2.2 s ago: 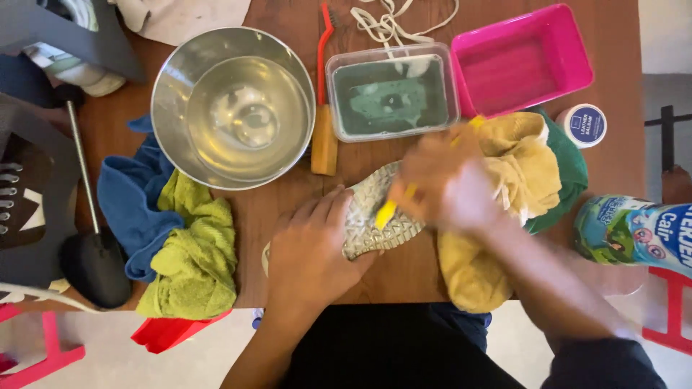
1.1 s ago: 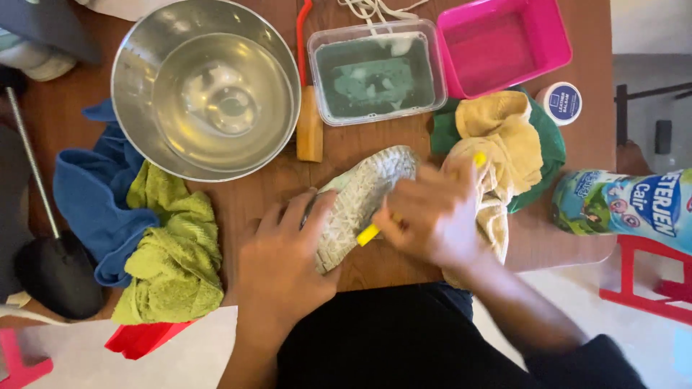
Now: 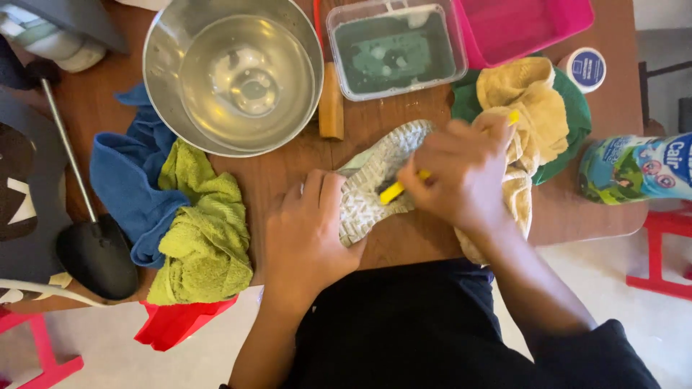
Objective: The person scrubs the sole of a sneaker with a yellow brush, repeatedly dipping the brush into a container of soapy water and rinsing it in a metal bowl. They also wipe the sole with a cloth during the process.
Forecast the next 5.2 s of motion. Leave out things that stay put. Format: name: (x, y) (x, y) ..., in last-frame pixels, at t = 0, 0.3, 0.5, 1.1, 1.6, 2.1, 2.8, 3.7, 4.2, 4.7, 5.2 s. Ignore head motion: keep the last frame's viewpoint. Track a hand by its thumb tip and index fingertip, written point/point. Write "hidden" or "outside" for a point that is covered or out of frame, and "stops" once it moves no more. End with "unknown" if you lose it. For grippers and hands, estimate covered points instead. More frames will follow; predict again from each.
yellow brush: (443, 162) (449, 173) (451, 183) (467, 181) (465, 192) (489, 170) (463, 153) (465, 117) (443, 140) (462, 166) (459, 176)
left hand: (358, 228)/(340, 186) (358, 229)/(341, 188) (362, 233)/(342, 192) (364, 234)/(342, 194) (365, 231)/(344, 190) (366, 233)/(346, 190) (380, 222)/(355, 159) (379, 228)/(350, 167) stops
right hand: (407, 156)/(425, 185) (412, 165)/(428, 195) (422, 173)/(441, 202) (447, 173)/(459, 205) (451, 176)/(463, 207) (466, 160)/(478, 183) (439, 144)/(450, 173) (427, 119)/(438, 147) (406, 143)/(430, 168) (437, 151)/(455, 181) (435, 162)/(455, 183)

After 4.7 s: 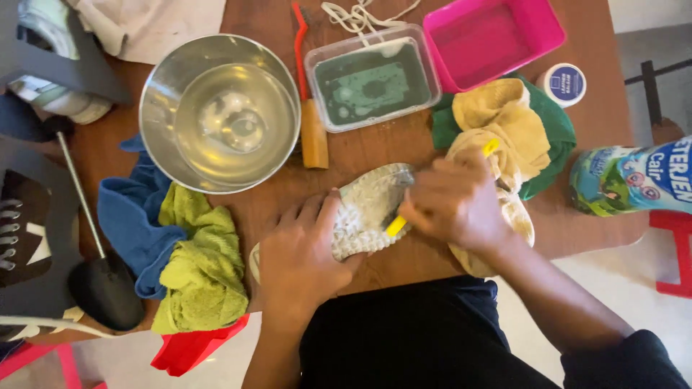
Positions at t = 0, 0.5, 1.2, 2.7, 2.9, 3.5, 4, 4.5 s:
yellow brush: (439, 189) (437, 198) (434, 187) (430, 169) (457, 118) (441, 130) (421, 160) (415, 156)
left hand: (362, 249)/(336, 194) (362, 248)/(335, 194) (365, 250)/(358, 172) (367, 243)/(320, 170) (364, 249)/(327, 174) (367, 249)/(331, 175) (364, 255)/(339, 183) (371, 244)/(348, 188)
right hand: (414, 176)/(434, 204) (412, 187)/(433, 205) (405, 179)/(430, 201) (410, 157)/(430, 182) (423, 122)/(442, 150) (412, 129)/(429, 158) (399, 143)/(412, 170) (392, 147)/(400, 170)

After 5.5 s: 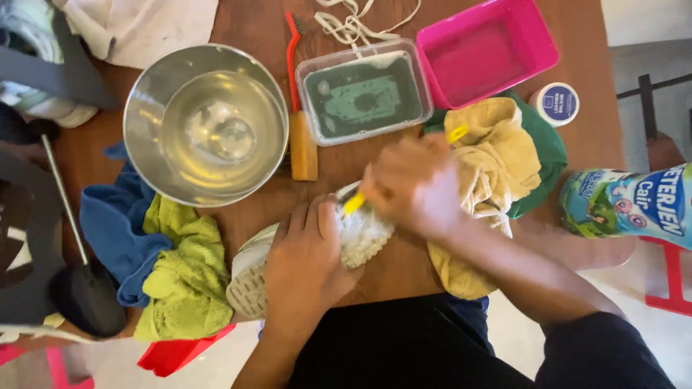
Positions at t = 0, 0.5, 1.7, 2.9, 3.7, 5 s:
white sneaker: (330, 246) (319, 259) (318, 257) (319, 247) (322, 250) (341, 264)
yellow brush: (402, 173) (386, 189) (383, 195) (410, 172) (400, 202) (447, 173)
left hand: (373, 258)/(334, 208) (365, 283)/(315, 217) (367, 280)/(310, 218) (368, 279)/(309, 217) (363, 296)/(328, 205) (355, 275)/(342, 223)
right hand: (375, 171)/(385, 195) (346, 186)/(370, 198) (341, 187)/(366, 220) (391, 182)/(397, 204) (394, 203)/(382, 221) (416, 159)/(432, 184)

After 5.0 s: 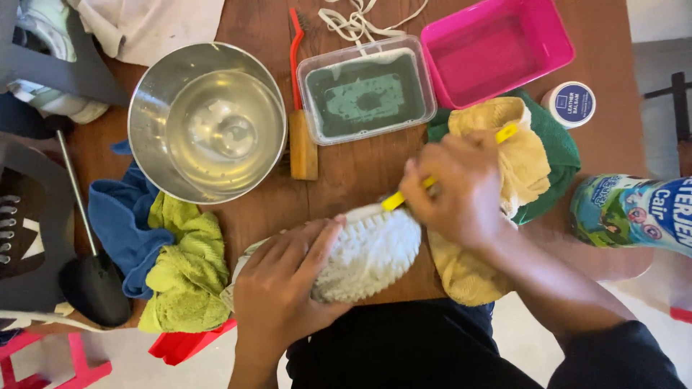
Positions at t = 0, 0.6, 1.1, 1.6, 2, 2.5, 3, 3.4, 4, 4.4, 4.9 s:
white sneaker: (335, 261) (337, 250) (329, 240) (321, 241) (316, 244) (313, 238) (362, 232) (377, 241) (345, 251) (357, 254) (347, 261)
yellow brush: (446, 171) (447, 172) (424, 207) (459, 174) (429, 200) (403, 178) (383, 185) stops
tan cloth: (503, 189) (503, 189) (503, 189) (503, 189) (503, 189) (503, 189) (503, 189) (495, 187) (435, 200) (437, 198) (424, 192)
left hand: (350, 273)/(336, 220) (347, 283)/(348, 211) (356, 262)/(328, 191) (353, 262)/(315, 194) (346, 267)/(310, 191) (309, 274)/(271, 184) (388, 288)/(333, 180) (384, 285)/(381, 183) (372, 254)/(373, 211) (372, 280)/(360, 210) (369, 271)/(364, 216)
right hand: (415, 156)/(431, 182) (409, 169)/(431, 203) (409, 204)/(408, 221) (421, 178)/(441, 204) (396, 194)/(425, 218) (370, 188)/(373, 186) (489, 178)/(474, 166) (493, 216)/(500, 180) (360, 303)/(379, 260) (392, 241)/(407, 217) (369, 267)/(355, 225)

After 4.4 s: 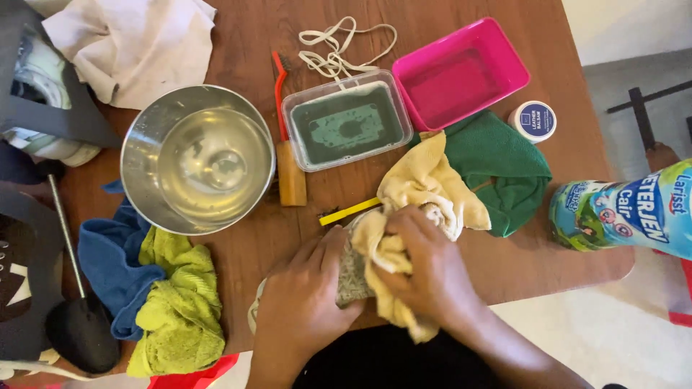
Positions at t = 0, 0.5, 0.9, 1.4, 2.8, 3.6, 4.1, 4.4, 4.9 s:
white sneaker: (344, 276) (334, 284) (346, 270) (343, 267) (300, 293) (277, 260) (279, 257) (277, 253) (275, 253)
yellow brush: (362, 206) (362, 206) (362, 206) (362, 206) (363, 201) (211, 162) stops
tan cloth: (416, 216) (402, 211) (442, 204) (429, 203) (437, 234) stops
left hand: (360, 302)/(343, 233) (357, 292)/(348, 238) (358, 306)/(340, 236) (357, 308)/(337, 233) (310, 332)/(296, 265) (306, 292)/(268, 229) (304, 291)/(269, 224) (303, 287)/(268, 219) (301, 286)/(266, 221)
right hand: (377, 260)/(388, 235) (357, 288)/(339, 246) (421, 234)/(410, 206) (398, 244)/(384, 219) (368, 197)/(363, 194) (240, 161)/(240, 162) (244, 168)/(241, 168) (248, 167)/(244, 168) (253, 166)/(248, 171)

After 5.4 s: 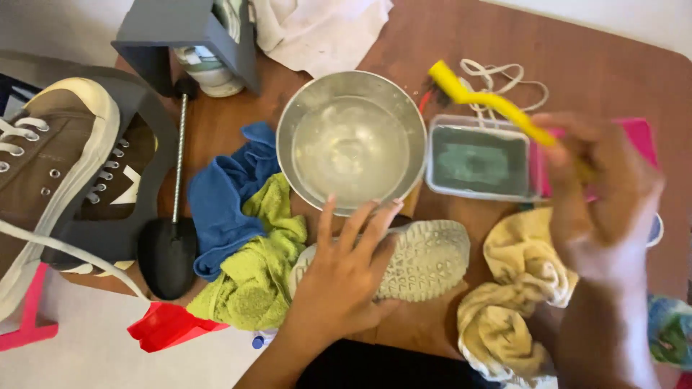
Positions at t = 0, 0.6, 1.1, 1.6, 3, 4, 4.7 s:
white sneaker: (387, 265) (517, 287) (548, 249) (546, 252) (509, 265) (492, 264) (502, 271)
yellow brush: (508, 111) (654, 181) (630, 179) (612, 190) (624, 203) (557, 263) (522, 240)
left hand: (402, 306)/(390, 240) (490, 329)/(522, 252) (535, 295)/(557, 232) (530, 300)/(550, 235) (500, 304)/(504, 230) (471, 295)/(466, 250) (477, 301)/(456, 249)
right hand: (555, 144)/(541, 127) (676, 216)/(672, 185) (656, 214)/(650, 188) (640, 213)/(636, 200) (674, 214)/(638, 221) (582, 242)/(586, 267) (528, 221)/(552, 239)

